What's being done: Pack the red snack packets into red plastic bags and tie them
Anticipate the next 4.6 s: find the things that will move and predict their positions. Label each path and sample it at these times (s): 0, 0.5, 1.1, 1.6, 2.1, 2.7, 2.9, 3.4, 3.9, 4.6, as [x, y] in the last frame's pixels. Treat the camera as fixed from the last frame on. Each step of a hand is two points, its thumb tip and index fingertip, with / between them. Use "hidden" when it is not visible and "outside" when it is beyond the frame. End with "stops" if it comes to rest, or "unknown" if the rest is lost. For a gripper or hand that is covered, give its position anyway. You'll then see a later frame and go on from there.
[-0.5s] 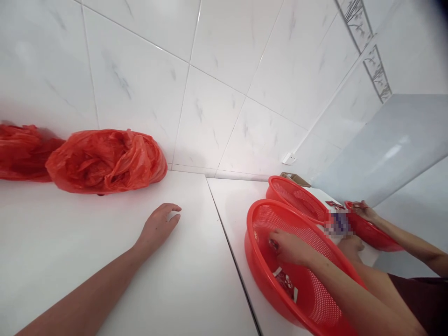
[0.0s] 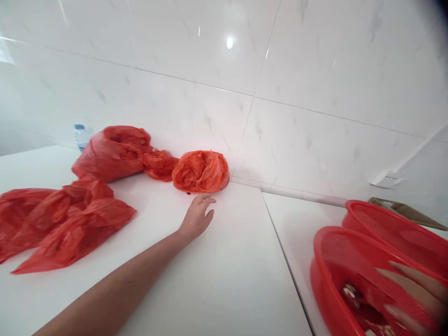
red plastic bag stuffed with bags: [201, 172] [201, 172] [204, 169] [221, 181] [232, 185] [217, 176] [215, 176] [215, 176] stops
red plastic bag: hidden hidden hidden hidden hidden [232, 203] [222, 232] [256, 234] [257, 251] [228, 234]
left hand: [211, 210]/[217, 203] [184, 202]/[183, 202] [194, 185]/[190, 171] [202, 194]/[201, 183] [210, 201]/[212, 189] [226, 190]/[230, 177] [228, 189]/[230, 176] [225, 192]/[229, 178] [232, 246]/[240, 240] [206, 236]/[210, 229]

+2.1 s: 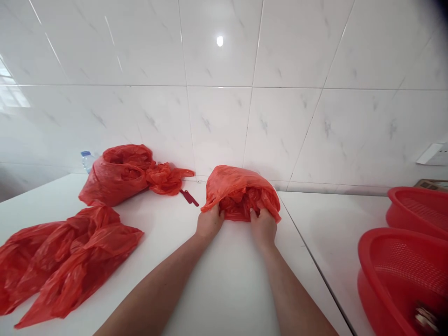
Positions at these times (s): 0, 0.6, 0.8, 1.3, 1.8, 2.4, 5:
red plastic bag stuffed with bags: [242, 193] [222, 184] [220, 185] [219, 185] stops
red plastic bag: hidden [244, 214] [238, 250] [278, 247] [285, 273] [245, 256] [273, 283]
left hand: [220, 212]/[220, 199] [236, 197]/[239, 182] [238, 195]/[238, 180] [235, 199]/[237, 183] [252, 269]/[260, 260] [218, 261]/[222, 251] [239, 283]/[254, 267]
right hand: [252, 208]/[254, 205] [247, 246]/[252, 250] [255, 311]/[257, 315] [319, 271]/[317, 246] [300, 307]/[286, 290] [298, 314]/[282, 283] [302, 266]/[301, 242]

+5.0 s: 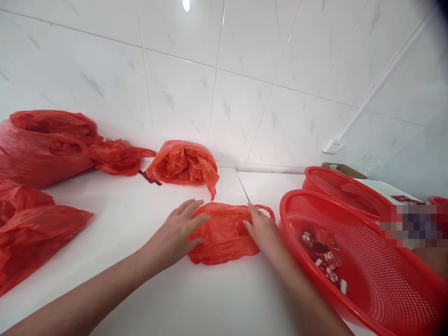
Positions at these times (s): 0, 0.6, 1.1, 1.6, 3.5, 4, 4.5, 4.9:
handful of red snack packets: [321, 248] [321, 248] [316, 234] [312, 220] [222, 224] stops
handful of red snack packets: [334, 277] [334, 277] [334, 277] [334, 277] hidden hidden [301, 203] [245, 212]
left hand: [197, 236]/[210, 222] [201, 226]/[195, 206] [203, 224]/[195, 209] [200, 223]/[193, 209] stops
right hand: [246, 220]/[247, 205] [324, 245]/[315, 215] unknown

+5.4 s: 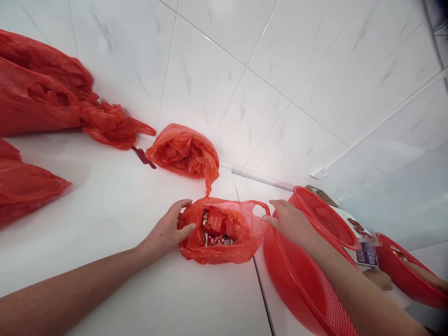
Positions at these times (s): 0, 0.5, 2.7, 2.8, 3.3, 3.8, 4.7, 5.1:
red plastic bag: [221, 231] [230, 222] [198, 230] [196, 233] [200, 236] [200, 235] [209, 235] [213, 231]
left hand: [195, 222]/[192, 203] [197, 181]/[186, 156] [197, 189]/[192, 198] [202, 193]/[196, 196] [213, 209]/[211, 189] [204, 194]/[207, 194] [205, 207]/[213, 201] [205, 204]/[210, 204]
right hand: [266, 214]/[268, 206] [289, 187]/[292, 192] [198, 206]/[198, 187] [193, 208]/[194, 190] [213, 193]/[211, 201] [222, 195]/[211, 197] [218, 206]/[214, 200] [234, 201]/[234, 199]

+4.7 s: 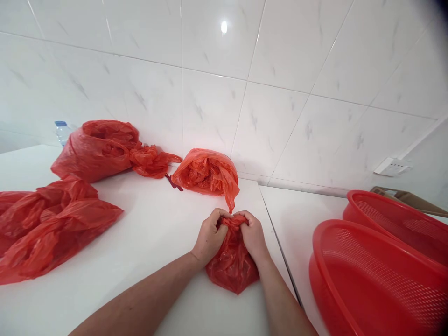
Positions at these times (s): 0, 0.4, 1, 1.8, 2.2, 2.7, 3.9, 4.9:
red plastic bag: [232, 259] [236, 253] [243, 237] [122, 207] [76, 224] [77, 219] stops
left hand: [224, 226]/[231, 218] [222, 223]/[228, 223] [213, 214]/[210, 199] [98, 207]/[100, 197] [82, 213]/[57, 196] [167, 220]/[176, 207] [200, 190]/[203, 177] [219, 180]/[225, 164]
right hand: [240, 224]/[235, 218] [258, 217]/[258, 214] [274, 221]/[271, 220] [242, 224]/[240, 225] [242, 224]/[239, 226] [241, 225]/[238, 227] [234, 220]/[234, 209] [215, 311]/[221, 312]

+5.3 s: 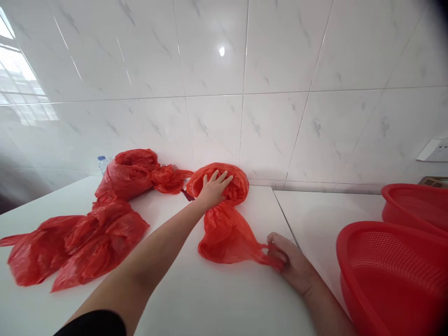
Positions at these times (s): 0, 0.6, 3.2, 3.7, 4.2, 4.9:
red plastic bag: [230, 237] [220, 239] [247, 267] [239, 265] [247, 275] [237, 274]
left hand: [227, 197]/[234, 177] [198, 242]/[205, 233] [215, 284]/[231, 274] [227, 246]/[241, 240] [207, 314]/[207, 325] [228, 239]/[244, 235]
right hand: [269, 239]/[267, 250] [260, 245]/[263, 245] [263, 253]/[257, 248] [254, 263]/[253, 259] [265, 256]/[262, 265] [252, 262]/[253, 266]

